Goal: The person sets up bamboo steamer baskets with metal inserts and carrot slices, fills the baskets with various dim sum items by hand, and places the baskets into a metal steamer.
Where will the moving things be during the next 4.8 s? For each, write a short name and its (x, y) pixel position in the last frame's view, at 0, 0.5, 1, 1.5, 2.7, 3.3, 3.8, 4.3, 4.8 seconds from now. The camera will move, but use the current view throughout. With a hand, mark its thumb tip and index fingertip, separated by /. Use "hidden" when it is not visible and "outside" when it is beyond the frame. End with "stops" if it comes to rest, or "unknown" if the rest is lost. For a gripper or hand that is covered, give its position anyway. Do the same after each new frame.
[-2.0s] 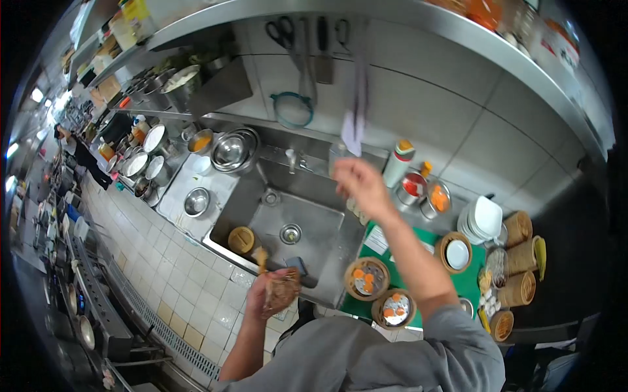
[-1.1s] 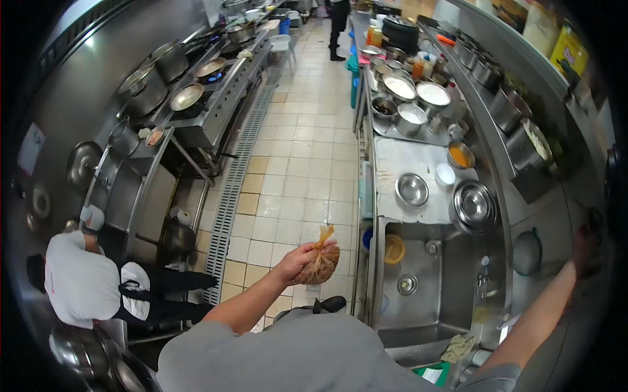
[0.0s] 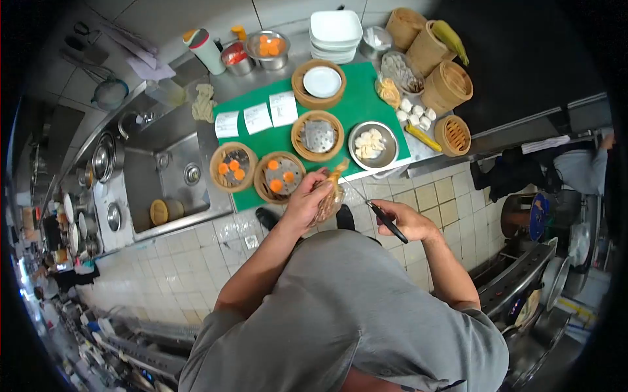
clear plastic chicken-feet bag: (328, 200) (351, 209) (347, 205) (332, 210) (179, 280) (131, 308) (127, 306) (90, 299) (87, 309)
black-handled scissors: (378, 212) (366, 204) (363, 185) (356, 98) (392, 81) stops
steel bowl of pale food slices: (373, 145) (373, 145) (373, 145) (373, 145) (162, 235) (111, 291) (112, 295) (79, 284) (79, 302)
green bok choy: hidden hidden hidden hidden hidden (24, 163) hidden (75, 279) (77, 300)
orange-stained plastic bag knot: (339, 170) (361, 181) hidden hidden (359, 174) stops
left hand: (325, 181)/(328, 179) (355, 192)/(354, 194) (350, 189)/(352, 184) (319, 197)/(331, 185) (158, 273)/(164, 257) (116, 303)/(117, 291) (116, 304)/(116, 294) (82, 293)/(83, 287) (83, 309)/(82, 302)
right hand: (376, 231)/(367, 202) (381, 220)/(377, 208) (379, 196)/(373, 182) (384, 106)/(382, 99) (167, 213)/(165, 212) (23, 162)/(25, 153) unknown

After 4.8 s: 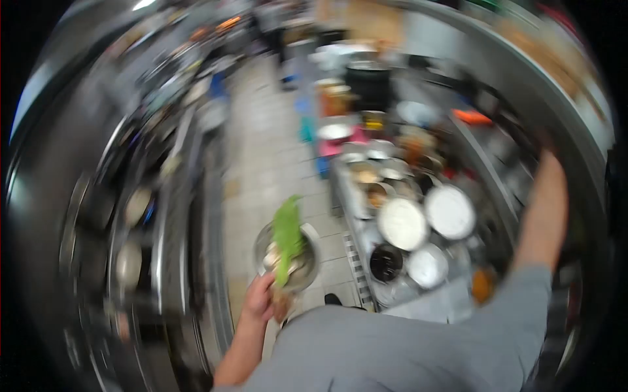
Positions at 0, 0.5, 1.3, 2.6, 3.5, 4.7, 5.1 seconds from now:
clear plastic chicken-feet bag: (281, 305) (229, 301) (189, 347) outside outside hidden hidden
steel bowl of pale food slices: (286, 257) (207, 270) (157, 328) (124, 334) hidden hidden hidden
green bok choy: (286, 238) (200, 258) (151, 319) (120, 328) hidden hidden hidden
left hand: (272, 272)/(288, 268) (210, 286)/(218, 279) (169, 337)/(172, 331) outside outside unknown
right hand: (516, 132)/(520, 127) (489, 131)/(492, 123) (161, 321)/(151, 308) (128, 332)/(136, 333) unknown

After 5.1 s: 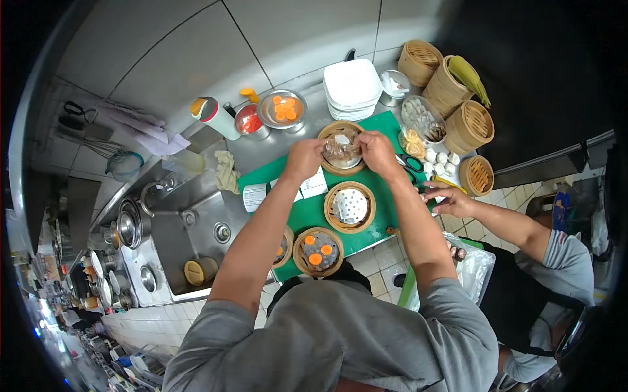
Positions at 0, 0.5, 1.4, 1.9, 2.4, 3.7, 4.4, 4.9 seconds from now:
clear plastic chicken-feet bag: (341, 151) (339, 151) (339, 149) (435, 166) (409, 286) hidden hidden hidden
plastic bag of yellow food: (413, 144) (413, 144) (413, 144) (413, 144) (413, 144) (382, 163) (387, 174) (386, 165)
left hand: (318, 147)/(322, 139) (321, 144)/(325, 137) (328, 132)/(336, 130) (292, 178)/(289, 162) (212, 242)/(207, 226) (392, 155)/(387, 158) (401, 153)/(400, 152) (392, 135)/(393, 134)
right hand: (362, 143)/(357, 141) (353, 150)/(348, 136) (347, 135)/(344, 133) (443, 171)/(442, 160) (416, 277)/(415, 275) (414, 163)/(411, 153) (411, 191)/(422, 167) (417, 171)/(420, 160)

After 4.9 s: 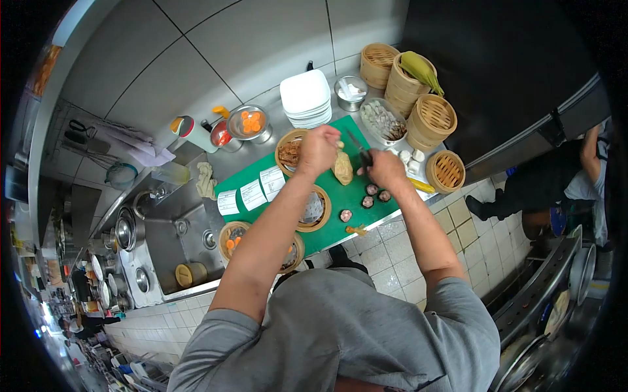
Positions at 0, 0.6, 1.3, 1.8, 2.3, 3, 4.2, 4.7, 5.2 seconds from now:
black-handled scissors: (363, 155) (350, 139) stops
white dumpling: hidden hidden (301, 226) (206, 260) (213, 253) (223, 242) stops
white dumpling: hidden hidden hidden (395, 141) (333, 178) (240, 234) stops
white dumpling: hidden hidden hidden hidden hidden hidden (271, 232) (240, 249) (240, 249)
left hand: (336, 135)/(337, 135) (299, 171)/(298, 155) (289, 200)/(311, 202) (213, 257)/(207, 250) (223, 247)/(226, 239) (227, 247)/(225, 238) (227, 246)/(224, 231) (228, 248)/(222, 242) (221, 252)/(213, 249)
right hand: (366, 168)/(371, 158) (395, 152)/(395, 143) (369, 177)/(370, 169) (383, 147)/(394, 138) (228, 236)/(231, 233) (235, 243)/(230, 231) (272, 237)/(264, 221) (237, 243)/(237, 240) (388, 158)/(404, 153)

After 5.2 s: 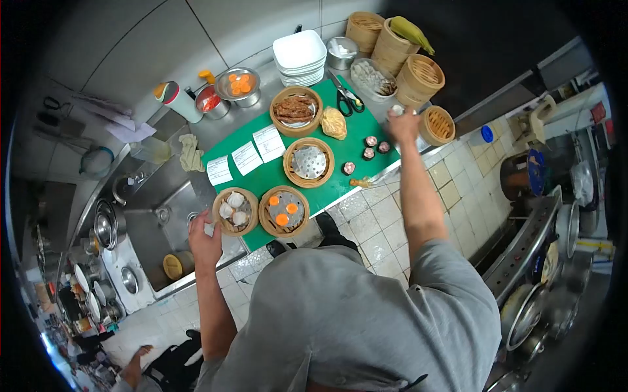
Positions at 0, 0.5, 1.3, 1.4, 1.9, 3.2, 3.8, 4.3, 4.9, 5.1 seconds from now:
white dumpling: hidden hidden (386, 117) (389, 115) (288, 186) (305, 198) (293, 206) stops
white dumpling: hidden hidden hidden hidden hidden hidden (246, 198) (280, 205) stops
white dumpling: hidden hidden hidden hidden hidden hidden (239, 208) (257, 214) (278, 221) (282, 220)
left hand: (220, 221)/(212, 219) (253, 216)/(247, 206) (297, 233)/(288, 205) (296, 233)/(291, 206) (278, 200)/(290, 190) (242, 143)/(233, 134) (244, 203)/(243, 188) (274, 213)/(269, 208) (283, 222)/(276, 215) (283, 217)/(272, 217)
right hand: (385, 110)/(399, 105) (393, 108)/(410, 101) (381, 118)/(387, 108) (384, 116)/(390, 105) (288, 191)/(291, 172) (300, 207)/(298, 189) (294, 212)/(285, 199) (306, 209)/(309, 199) (354, 166)/(357, 153) (345, 171)/(347, 158)

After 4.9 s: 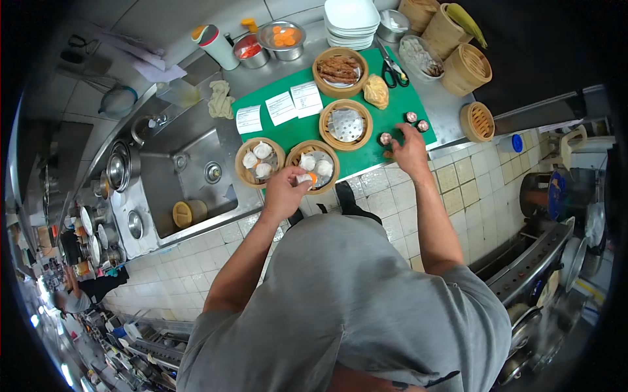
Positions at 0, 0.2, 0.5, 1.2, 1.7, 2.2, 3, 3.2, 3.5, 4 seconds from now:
orange-stained plastic bag knot: (389, 154) (389, 154) (389, 154) (389, 154) (389, 154) (389, 154) (389, 154) (389, 154) (389, 154) (412, 206)
dark-wrapped pink dim sum: (385, 138) (383, 138) (355, 123) (335, 116) stops
dark-wrapped pink dim sum: (423, 125) (423, 125) (423, 125) (392, 121) (364, 118) (351, 115) stops
dark-wrapped pink dim sum: (410, 117) (410, 117) (410, 117) (410, 117) (410, 117) (411, 116) (338, 131) stops
dark-wrapped pink dim sum: (407, 128) (407, 128) (407, 128) (407, 128) (407, 128) (406, 128) (404, 129) (379, 132) (352, 132) (352, 132)
left hand: (310, 180)/(305, 172) (311, 175)/(300, 173) (312, 176)/(301, 176) (313, 183)/(301, 173) (312, 186)/(299, 177) (311, 195)/(299, 189) (300, 198)/(285, 193) (298, 196)/(284, 190) (293, 188)/(279, 182) (277, 191)/(267, 179)
right hand: (392, 137)/(398, 125) (382, 140)/(386, 128) (356, 125)/(360, 116) (416, 129)/(407, 107) (368, 120)/(370, 95) (405, 113)/(418, 111) (403, 126)/(409, 116) (372, 131)/(378, 115) (364, 107)/(372, 92) (409, 196)/(411, 188)

